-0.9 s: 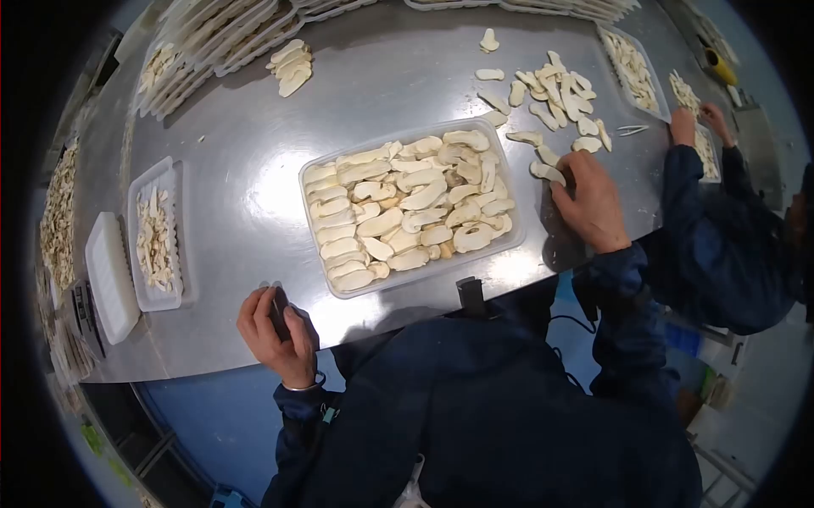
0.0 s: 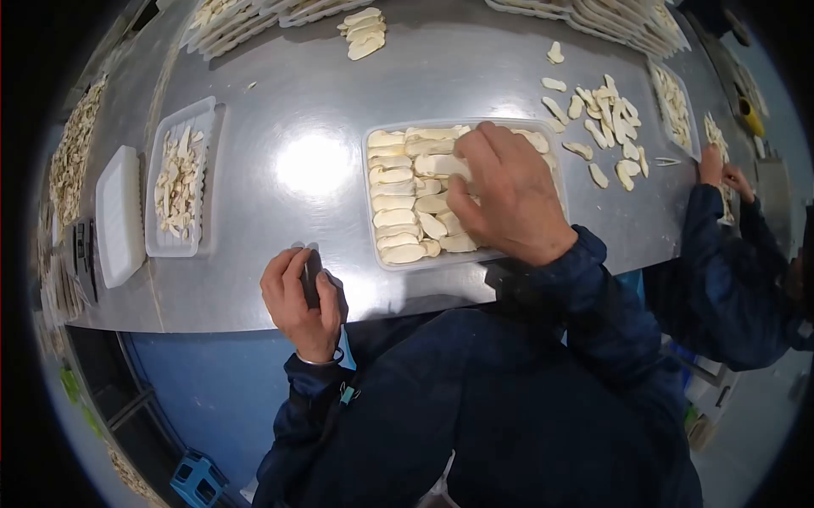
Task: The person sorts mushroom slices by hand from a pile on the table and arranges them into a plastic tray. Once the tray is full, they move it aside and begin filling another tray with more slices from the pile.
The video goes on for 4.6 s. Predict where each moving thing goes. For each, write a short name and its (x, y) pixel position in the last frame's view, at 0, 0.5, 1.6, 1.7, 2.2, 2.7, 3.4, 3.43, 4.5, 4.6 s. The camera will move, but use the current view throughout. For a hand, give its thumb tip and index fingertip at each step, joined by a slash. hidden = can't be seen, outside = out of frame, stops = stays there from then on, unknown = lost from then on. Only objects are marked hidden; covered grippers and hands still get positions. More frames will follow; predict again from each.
broad pale mushroom slice: (441, 165) (429, 157) (417, 161) (417, 161) (417, 161) (417, 161) (417, 161) (417, 161) hidden hidden
narrow oblong mushroom slice: (625, 177) (625, 177) (624, 180) (621, 189) (620, 197) stops
oval cream mushroom slice: (631, 150) (631, 150) (631, 150) (631, 150) (633, 176) stops
slender cream mushroom slice: (642, 161) (642, 161) (642, 161) (642, 161) (642, 161) (643, 159) (649, 160) (648, 159) (430, 170) (430, 170)
right hand: (465, 178)/(475, 163) (446, 167)/(450, 150) (632, 193)/(637, 187) (634, 202)/(635, 194) (644, 186)/(647, 179) (646, 170)/(654, 173) (650, 172)/(659, 173) (649, 171)/(658, 173) (456, 182)/(457, 166) (454, 181)/(455, 164)

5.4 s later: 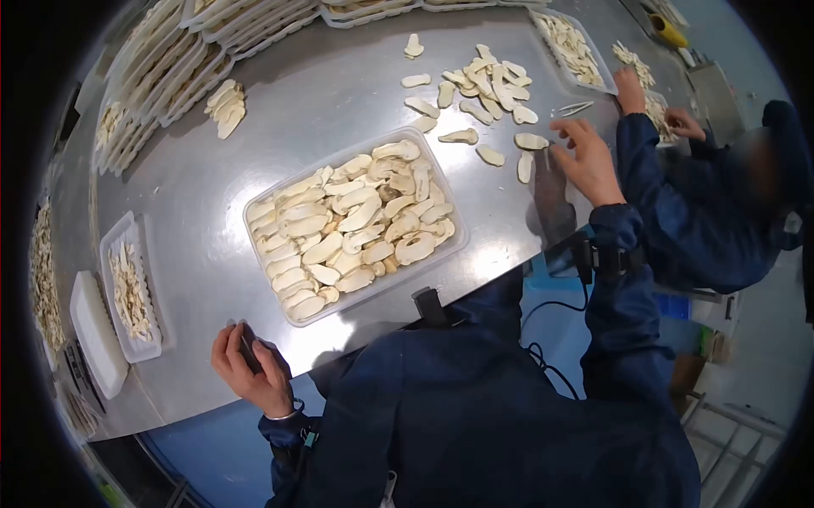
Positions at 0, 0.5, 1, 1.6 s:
long white mushroom slice: (502, 94) (502, 94) (505, 93) (319, 219)
right hand: (558, 147)/(557, 133) (540, 119)/(544, 109) (509, 104)/(522, 96) (344, 223)/(338, 202)

